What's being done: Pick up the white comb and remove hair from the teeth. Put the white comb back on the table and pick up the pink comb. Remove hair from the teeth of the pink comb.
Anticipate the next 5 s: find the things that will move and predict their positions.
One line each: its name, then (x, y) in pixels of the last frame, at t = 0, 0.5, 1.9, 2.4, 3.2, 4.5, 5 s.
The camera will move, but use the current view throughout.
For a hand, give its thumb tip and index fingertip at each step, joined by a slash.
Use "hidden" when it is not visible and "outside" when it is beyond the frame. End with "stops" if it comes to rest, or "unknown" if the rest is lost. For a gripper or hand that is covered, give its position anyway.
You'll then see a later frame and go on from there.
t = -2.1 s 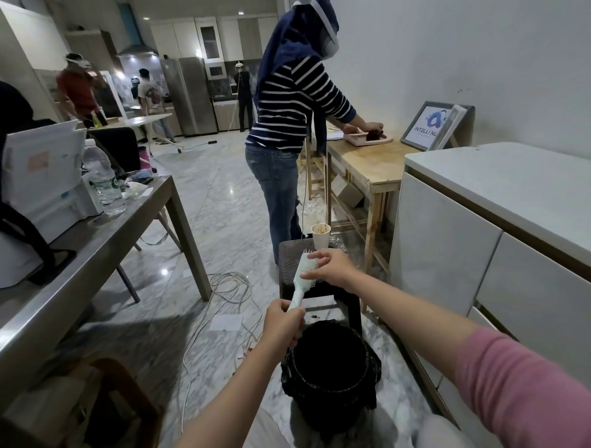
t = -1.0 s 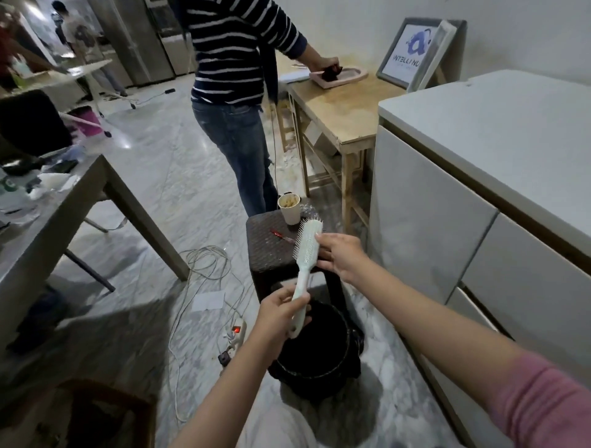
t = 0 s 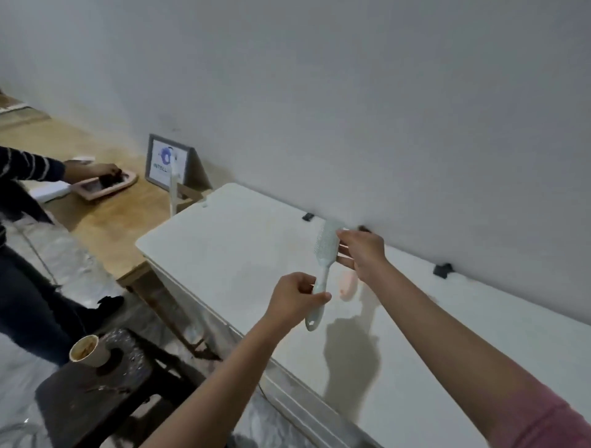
white hairbrush: (324, 266) (409, 291) (412, 284) (412, 284) hidden hidden hidden
pink hairbrush: (350, 280) (350, 280) (359, 263) (309, 274) (114, 423) outside outside
left hand: (327, 297)/(317, 291) (410, 316)/(401, 313) (352, 291)/(350, 288) (324, 311)/(314, 300) outside outside outside
right hand: (335, 233)/(336, 234) (419, 275)/(431, 273) (358, 252)/(361, 253) (306, 254)/(310, 253) (105, 413)/(115, 392) outside outside

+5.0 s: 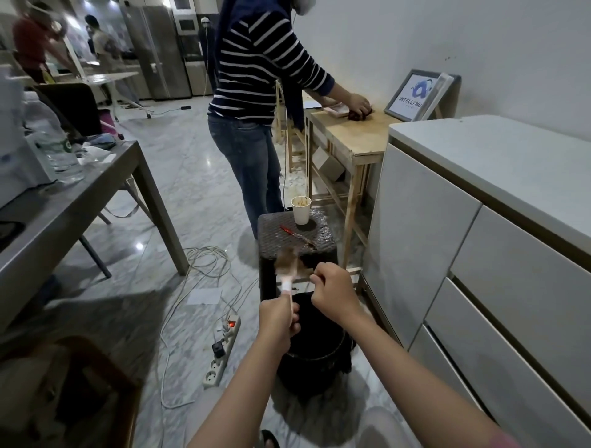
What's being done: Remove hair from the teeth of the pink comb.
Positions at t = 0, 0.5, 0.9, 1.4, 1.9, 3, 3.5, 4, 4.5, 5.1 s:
pink hairbrush: (286, 282) (251, 289) (239, 284) (264, 274) (281, 275) (252, 274) (275, 256) (281, 253) (284, 254) (248, 265)
left hand: (286, 294)/(295, 302) (257, 299)/(262, 303) (245, 291)/(252, 299) (265, 283)/(265, 290) (281, 284)/(283, 292) (258, 281)/(263, 289) (273, 265)/(279, 272) (279, 260)/(284, 268) (281, 261)/(288, 269) (255, 269)/(259, 277)
right hand: (316, 278)/(319, 286) (333, 266)/(335, 279) (353, 254)/(348, 268) (329, 270)/(329, 249) (296, 271)/(295, 245) (336, 254)/(339, 253) (322, 256)/(313, 248) (316, 253)/(320, 239) (303, 252)/(295, 252) (328, 232)/(329, 241)

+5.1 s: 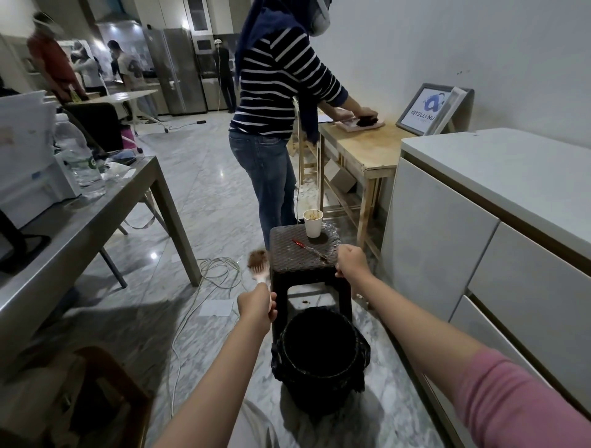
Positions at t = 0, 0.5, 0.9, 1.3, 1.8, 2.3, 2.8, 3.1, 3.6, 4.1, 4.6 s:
pink hairbrush: (261, 280) (239, 284) (264, 274) (275, 278) (287, 281) (287, 280) (286, 282) (281, 287) (250, 303) (267, 284) (279, 285)
left hand: (268, 284)/(272, 293) (246, 292)/(255, 299) (266, 282)/(272, 292) (275, 287)/(280, 297) (288, 291)/(293, 299) (290, 291)/(293, 298) (289, 295)/(292, 298) (283, 295)/(286, 295) (263, 311)/(263, 308) (272, 292)/(275, 298) (281, 293)/(285, 300)
right hand: (341, 248)/(342, 257) (340, 247)/(329, 255) (322, 267)/(318, 266) (325, 259)/(325, 260) (300, 255)/(300, 250) (294, 261)/(288, 259) (297, 280)/(296, 276) (309, 288)/(311, 283) (359, 261)/(362, 254) (336, 278)/(325, 275) (324, 275)/(330, 266)

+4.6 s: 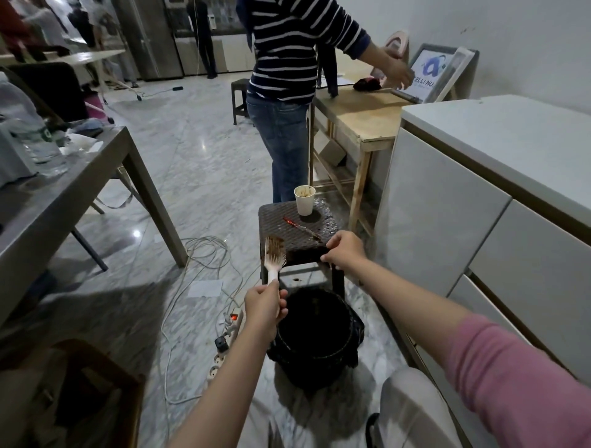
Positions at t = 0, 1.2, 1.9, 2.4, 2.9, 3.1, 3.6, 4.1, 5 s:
pink hairbrush: (273, 272) (291, 268) (268, 267) (283, 262) (304, 258) (307, 256) (299, 257) (271, 275) (273, 255)
left hand: (276, 281)/(280, 288) (294, 281)/(299, 285) (271, 272)/(275, 271) (285, 270)/(289, 273) (303, 269)/(308, 275) (307, 268)/(311, 274) (300, 272)/(305, 275) (283, 285)/(285, 282) (272, 265)/(279, 273)
right hand: (321, 259)/(327, 250) (303, 254)/(299, 253) (341, 245)/(346, 243) (342, 258)/(335, 257) (312, 233)/(322, 237) (312, 236)/(315, 255) (322, 240)/(334, 258) (343, 241)/(352, 265) (332, 262)/(331, 260)

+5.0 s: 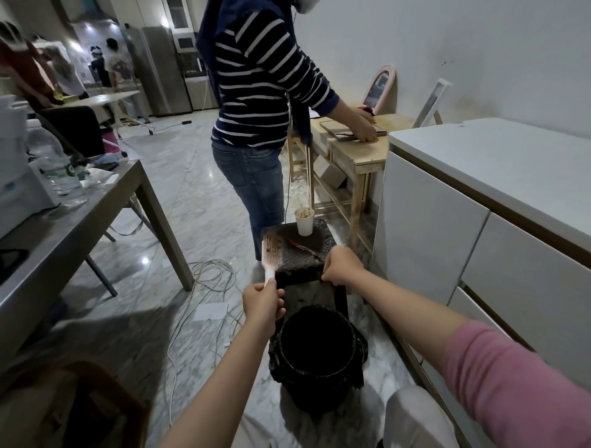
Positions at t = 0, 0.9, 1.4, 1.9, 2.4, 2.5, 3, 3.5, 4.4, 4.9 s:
pink hairbrush: (271, 271) (292, 268) (264, 282) (261, 282) (279, 282) (290, 280) (305, 282) (301, 290) (259, 315) (269, 296)
left hand: (271, 280)/(277, 288) (291, 278)/(295, 283) (270, 290)/(274, 292) (266, 293)/(270, 294) (280, 292)/(285, 295) (289, 293)/(294, 298) (298, 301)/(296, 306) (291, 311)/(290, 317) (262, 327)/(264, 326) (269, 309)/(274, 311)
right hand: (327, 277)/(327, 275) (302, 246)/(309, 261) (325, 247)/(327, 255) (328, 275)/(317, 273) (316, 263)/(318, 262) (309, 255)/(313, 248) (325, 239)/(325, 237) (327, 236)/(326, 236) (359, 222)/(359, 222) (336, 266)/(328, 265)

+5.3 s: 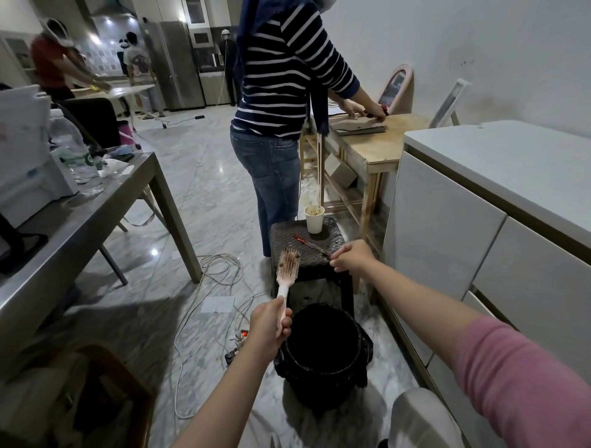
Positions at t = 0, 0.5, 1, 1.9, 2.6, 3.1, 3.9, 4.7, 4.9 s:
pink hairbrush: (284, 287) (301, 282) (306, 284) (319, 299) (309, 305) (301, 307) (286, 293) (310, 290) (304, 292)
left hand: (283, 300)/(288, 303) (300, 296)/(298, 304) (301, 299)/(299, 306) (309, 321)/(309, 326) (298, 330)/(297, 337) (289, 332)/(288, 337) (281, 311)/(286, 311) (299, 306)/(300, 312) (293, 310)/(294, 316)
right hand: (332, 265)/(334, 262) (305, 256)/(313, 249) (333, 246)/(330, 245) (357, 249)/(358, 247) (354, 243)/(356, 239) (349, 247)/(353, 241) (336, 260)/(330, 258) (321, 251)/(326, 248) (320, 253)/(323, 251)

